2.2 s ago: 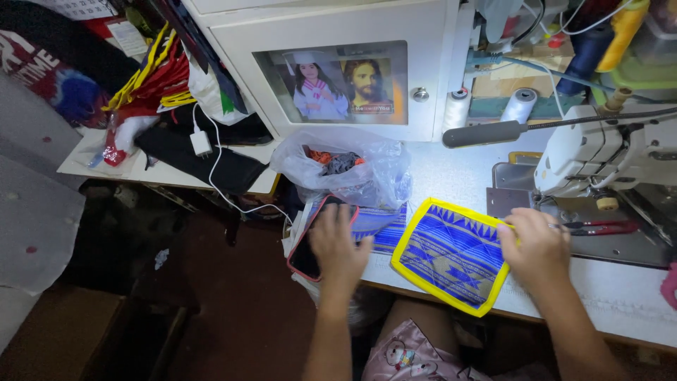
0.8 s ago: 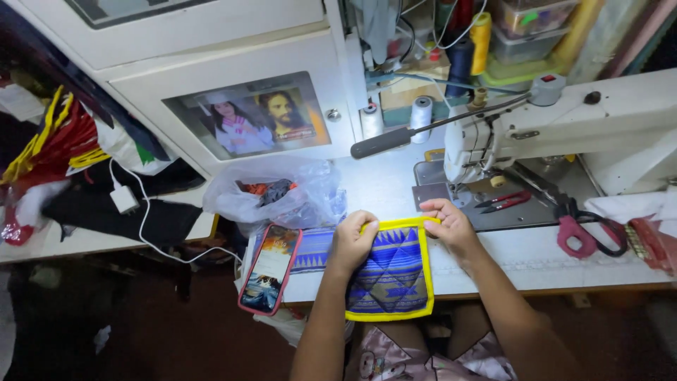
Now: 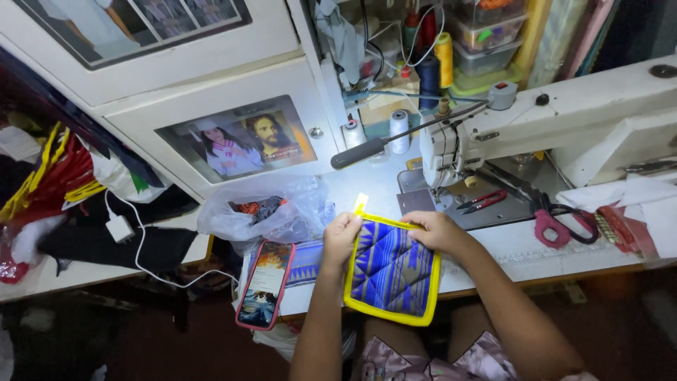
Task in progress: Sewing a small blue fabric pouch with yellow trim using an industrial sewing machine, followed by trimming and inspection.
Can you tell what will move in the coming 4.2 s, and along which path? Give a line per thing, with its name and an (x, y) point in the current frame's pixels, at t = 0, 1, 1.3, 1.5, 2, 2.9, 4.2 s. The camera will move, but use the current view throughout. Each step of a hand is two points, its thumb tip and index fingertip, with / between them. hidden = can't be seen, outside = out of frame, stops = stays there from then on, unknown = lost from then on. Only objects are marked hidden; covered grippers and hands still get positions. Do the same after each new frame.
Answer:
blue patterned fabric pouch with yellow trim: (392, 269) (381, 247) (385, 261) (382, 269) (380, 265) (377, 266) (344, 276)
left hand: (358, 219)/(362, 225) (352, 268)/(345, 251) (346, 269)/(349, 267) (344, 289)/(356, 285) (362, 305)/(357, 283) (359, 281)/(353, 281) (322, 302)/(319, 290)
right hand: (408, 242)/(397, 229) (407, 217)/(411, 209) (426, 220)/(428, 213) (441, 219)/(422, 218) (372, 277)/(370, 245) (421, 296)/(399, 270) (398, 275)/(384, 264)

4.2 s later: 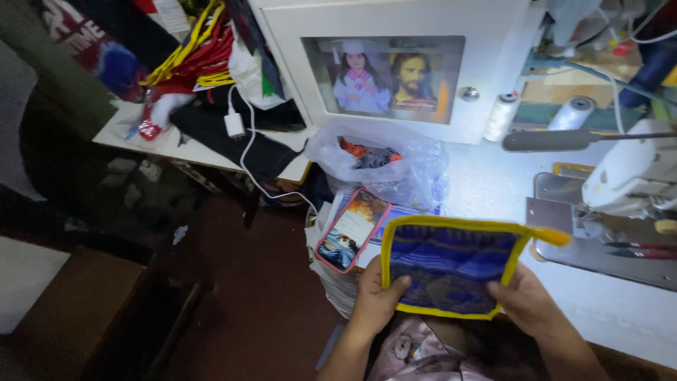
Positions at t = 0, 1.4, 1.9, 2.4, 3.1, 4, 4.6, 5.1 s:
blue patterned fabric pouch with yellow trim: (450, 267) (169, 150) outside (178, 46) stops
blue-gray power plug with cord: (543, 62) (543, 62) (543, 62) (543, 62) (543, 62) (543, 77) (547, 67) (544, 75)
left hand: (409, 278)/(407, 264) (168, 177)/(135, 166) (174, 69)/(163, 64) (261, 212)/(255, 197) (358, 277)/(310, 248) (341, 294)/(305, 275) (338, 297)/(303, 276) (347, 296)/(305, 273)

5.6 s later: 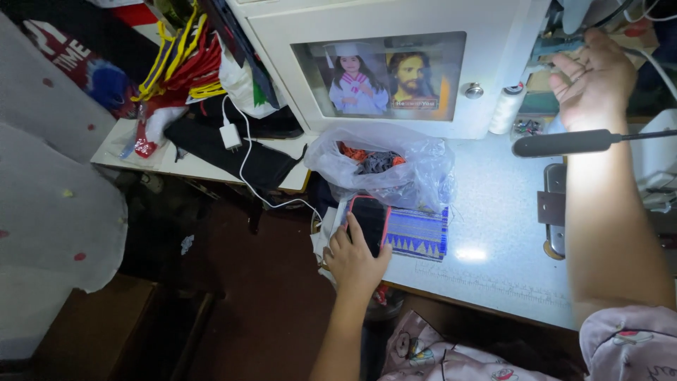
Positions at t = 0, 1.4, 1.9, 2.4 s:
blue-gray power plug with cord: (559, 48) (499, 149) stops
left hand: (388, 245)/(347, 215) (356, 256)/(317, 234) (343, 266)/(311, 248) (345, 270)/(316, 251)
right hand: (598, 49)/(589, 29) (556, 279)/(529, 240) unknown

